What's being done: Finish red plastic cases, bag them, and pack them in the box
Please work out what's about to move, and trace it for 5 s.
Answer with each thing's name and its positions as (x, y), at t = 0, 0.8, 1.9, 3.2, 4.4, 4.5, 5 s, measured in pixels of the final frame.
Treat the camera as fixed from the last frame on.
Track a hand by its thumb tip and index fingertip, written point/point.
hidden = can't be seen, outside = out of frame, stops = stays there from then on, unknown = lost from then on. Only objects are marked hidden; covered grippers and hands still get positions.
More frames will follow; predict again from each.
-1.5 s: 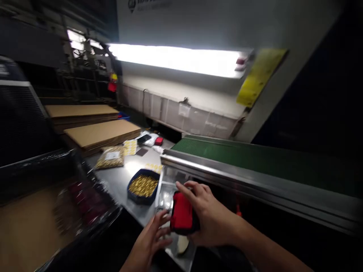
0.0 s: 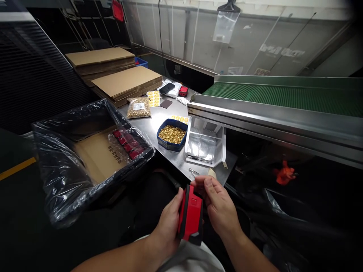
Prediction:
red and black plastic case: (191, 215) (181, 205) (184, 205) (183, 208) (186, 212) (185, 215) (185, 220)
half-round wooden tool: (212, 174) (212, 174) (200, 214) (217, 182) stops
left hand: (182, 189)/(194, 197) (169, 182)/(189, 190) (171, 179)/(188, 185) (168, 176)/(196, 188) (198, 260)/(184, 186) (198, 268)/(183, 190) (194, 268)/(182, 190)
right hand: (207, 179)/(199, 179) (196, 203)/(191, 190) (192, 217)/(189, 207) (217, 178)/(223, 175) (193, 225)/(196, 191) (199, 216)/(197, 193) (214, 212)/(198, 195)

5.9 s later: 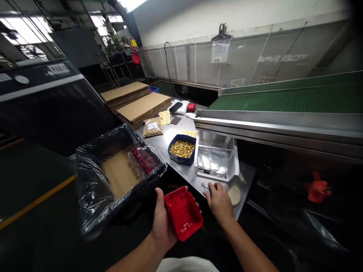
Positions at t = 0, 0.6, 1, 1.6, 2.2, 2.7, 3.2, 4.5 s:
red and black plastic case: (183, 213) (185, 222) (187, 231) (186, 228) (185, 227) (187, 232) (189, 237) (201, 233)
small metal clippers: (205, 187) (184, 202) (181, 208) (188, 211) (179, 213) (182, 208) (183, 211) (216, 203)
left hand: (161, 189)/(187, 188) (169, 192)/(193, 196) (171, 194)/(195, 205) (168, 195)/(192, 203) (166, 196)/(191, 202) (170, 196)/(195, 203) (174, 196)/(197, 211) (217, 261)/(182, 197)
right hand: (207, 190)/(208, 185) (189, 210)/(186, 207) (187, 213)/(183, 212) (189, 215)/(187, 217) (182, 216)/(182, 224) (191, 214)/(183, 204) (196, 215)/(187, 206) (223, 200)/(213, 207)

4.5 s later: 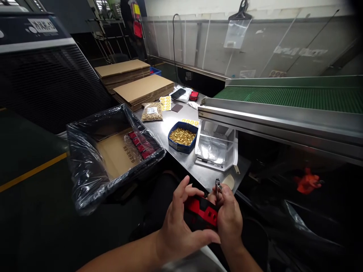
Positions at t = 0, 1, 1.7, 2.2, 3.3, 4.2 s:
red and black plastic case: (201, 213) (198, 213) (203, 211) (209, 209) (215, 216) (192, 216)
small metal clippers: (218, 187) (211, 186) (216, 183) hidden (235, 187) (208, 189)
left hand: (216, 237)/(186, 179) (188, 189)/(191, 196) (212, 232)/(198, 205) (202, 214)/(200, 193) (202, 212)/(206, 208) (179, 187)/(205, 190)
right hand: (224, 186)/(213, 191) (215, 182)/(208, 192) (221, 179)/(212, 187) unknown

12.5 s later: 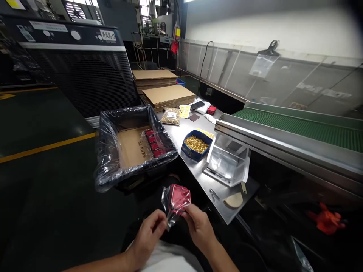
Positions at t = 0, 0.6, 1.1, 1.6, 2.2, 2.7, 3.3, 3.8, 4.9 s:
red and black plastic case: (179, 198) (145, 171) (138, 127) (149, 120) (146, 118) (147, 120) (140, 124) (125, 136) (136, 138)
small clear plastic bag: (176, 202) (148, 173) (137, 127) (148, 120) (147, 119) (147, 121) (140, 126) (124, 137) (137, 139)
left hand: (169, 217)/(169, 224) (139, 163)/(155, 169) (134, 123)/(142, 131) (148, 117)/(148, 120) (141, 113)/(149, 115) (140, 115)/(151, 117) (141, 119)/(155, 123) (134, 132)/(150, 132) (130, 139)/(145, 139)
right hand: (185, 213)/(180, 214) (186, 173)/(187, 170) (181, 163)/(185, 165) (182, 162)/(185, 166) (182, 162)/(185, 166) (182, 162)/(184, 165) (161, 154)/(177, 139) (133, 158)/(157, 136) (176, 171)/(176, 172)

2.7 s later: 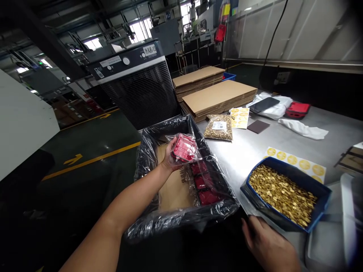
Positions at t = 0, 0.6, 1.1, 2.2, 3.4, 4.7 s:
red and black plastic case: (185, 149) (162, 221) hidden (166, 193) (192, 140) (180, 142)
small clear plastic bag: (185, 150) (161, 229) hidden (168, 195) (192, 141) (179, 142)
left hand: (177, 137)/(191, 140) (173, 165)/(199, 174) (157, 205)/(188, 204) (163, 177)/(182, 179) (192, 138)/(189, 135) unknown
right hand: (245, 222)/(252, 229) (213, 258)/(253, 220) outside/(207, 241) (235, 238)/(235, 239) (232, 227)/(226, 203) (262, 184)/(259, 179)

